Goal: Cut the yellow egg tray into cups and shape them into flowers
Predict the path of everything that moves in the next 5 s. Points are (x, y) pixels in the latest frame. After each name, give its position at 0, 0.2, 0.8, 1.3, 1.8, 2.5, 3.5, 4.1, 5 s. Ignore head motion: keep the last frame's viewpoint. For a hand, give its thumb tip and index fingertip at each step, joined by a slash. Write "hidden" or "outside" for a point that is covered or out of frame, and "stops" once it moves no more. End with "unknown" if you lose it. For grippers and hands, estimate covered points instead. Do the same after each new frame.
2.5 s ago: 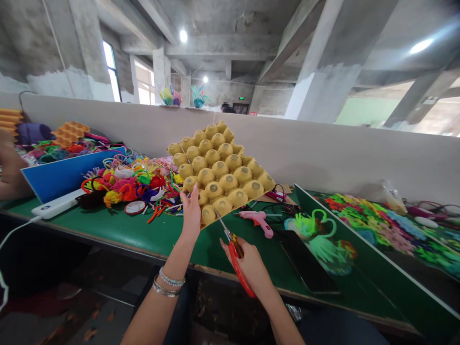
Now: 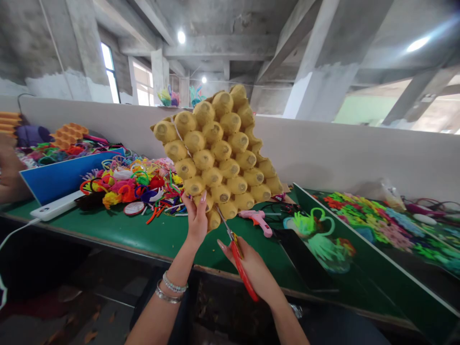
yellow egg tray: (215, 157) (213, 160) (211, 156) (216, 166) (221, 163) (214, 162) (220, 160) (223, 164) (224, 179)

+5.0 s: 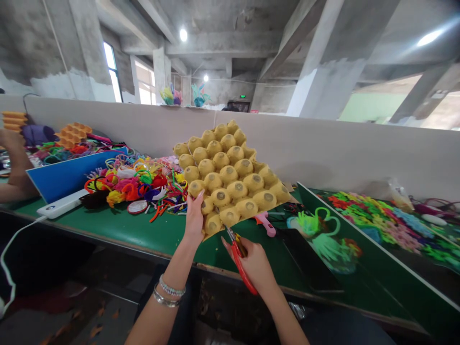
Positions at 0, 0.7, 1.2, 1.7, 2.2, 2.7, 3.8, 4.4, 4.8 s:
yellow egg tray: (227, 178) (246, 188) (244, 183) (242, 179) (245, 185) (257, 187) (246, 177) (241, 182) (241, 182)
left hand: (202, 191)/(196, 184) (212, 195)/(208, 186) (211, 193)/(204, 183) (212, 194)/(206, 185) (208, 193)/(206, 187) (209, 193)/(216, 188) (215, 202)/(204, 189) (212, 200)/(202, 188) (212, 198)/(203, 189)
right hand: (228, 244)/(237, 255) (229, 250)/(228, 235) (228, 248)/(229, 242) (226, 245)/(231, 251) (226, 246)/(238, 256) (228, 247)/(235, 255) (231, 248)/(230, 229) (232, 246)/(237, 253) (230, 245)/(235, 249)

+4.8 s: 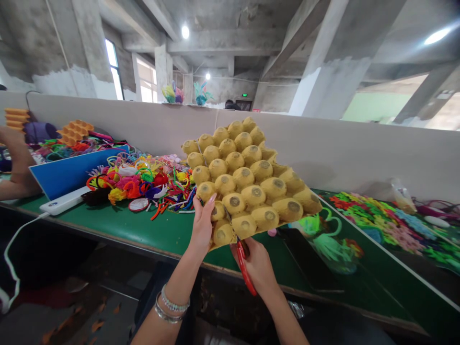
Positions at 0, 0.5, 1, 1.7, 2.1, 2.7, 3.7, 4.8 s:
yellow egg tray: (243, 181) (245, 175) (243, 173) (244, 176) (241, 178) (236, 182) (230, 168) (216, 175)
left hand: (214, 197)/(205, 188) (214, 199)/(205, 188) (209, 195)/(201, 185) (214, 203)/(204, 191) (214, 203)/(203, 192) (211, 202)/(201, 192) (215, 206)/(199, 192) (195, 193)/(187, 183)
right hand: (231, 244)/(236, 248) (228, 247)/(234, 220) (225, 250)/(233, 220) (227, 247)/(228, 226) (231, 246)/(232, 248) (232, 246)/(236, 254) (235, 246)/(243, 258) (234, 251)/(238, 248)

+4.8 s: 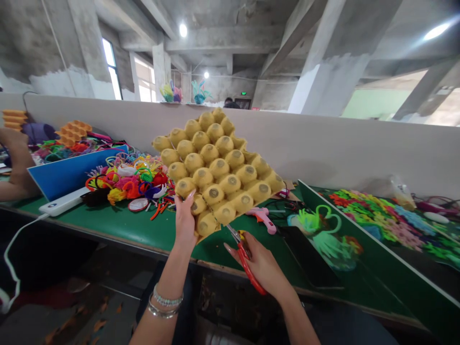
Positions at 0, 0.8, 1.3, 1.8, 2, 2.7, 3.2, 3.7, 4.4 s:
yellow egg tray: (214, 173) (196, 170) (233, 195) (236, 219) (234, 220) (231, 226) (231, 228) (229, 230) (210, 185)
red and yellow handled scissors: (242, 249) (269, 239) (323, 235) (281, 233) (280, 233) (276, 230) (276, 230) (274, 230) (298, 236)
left hand: (194, 192)/(185, 182) (192, 202)/(177, 189) (205, 221)/(196, 200) (203, 225)/(202, 204) (207, 220)/(204, 205) (211, 210)/(208, 199) (210, 209)/(208, 200) (210, 209)/(208, 201) (187, 189)/(183, 187)
right hand: (233, 249)/(238, 246) (253, 236)/(246, 230) (292, 222)/(292, 221) (259, 227)/(259, 213) (255, 226)/(258, 211) (254, 228)/(255, 213) (255, 229)/(255, 215) (253, 229)/(253, 216) (276, 234)/(275, 236)

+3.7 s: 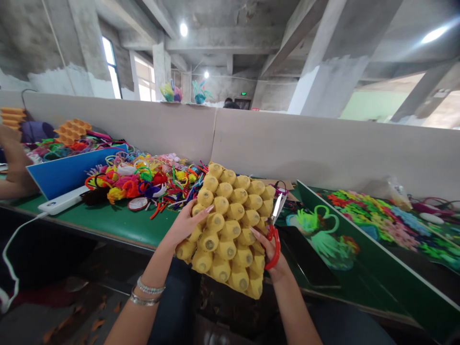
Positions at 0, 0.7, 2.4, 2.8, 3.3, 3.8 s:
yellow egg tray: (229, 229) (210, 185) (218, 162) (224, 154) (218, 165) (208, 172)
red and yellow handled scissors: (273, 230) (297, 236) (228, 255) (233, 250) (231, 247) (233, 230)
left hand: (210, 209)/(208, 201) (187, 189)/(184, 186) (203, 194)/(189, 184) (204, 193)/(192, 182) (201, 190)/(190, 183) (197, 188)/(189, 185)
right hand: (252, 229)/(252, 216) (275, 234)/(274, 235) (216, 261)/(223, 266) (223, 254)/(224, 257) (218, 250)/(224, 251) (222, 232)/(234, 234)

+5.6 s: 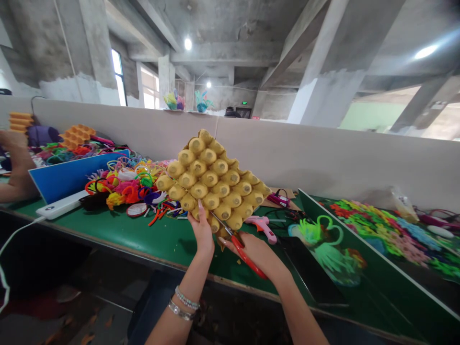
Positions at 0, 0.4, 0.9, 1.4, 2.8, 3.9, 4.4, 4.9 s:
yellow egg tray: (211, 185) (210, 186) (212, 185) (224, 187) (227, 181) (237, 183) (232, 184) (226, 184)
left hand: (199, 205)/(192, 203) (199, 205)/(191, 203) (198, 201)/(192, 197) (201, 195)/(199, 191) stops
right hand: (226, 242)/(232, 243) (227, 241)/(233, 246) (228, 243)/(232, 244) (226, 246)/(222, 229) (215, 237)/(218, 224) (216, 241)/(216, 225) (214, 241)/(219, 214) (215, 240)/(210, 224)

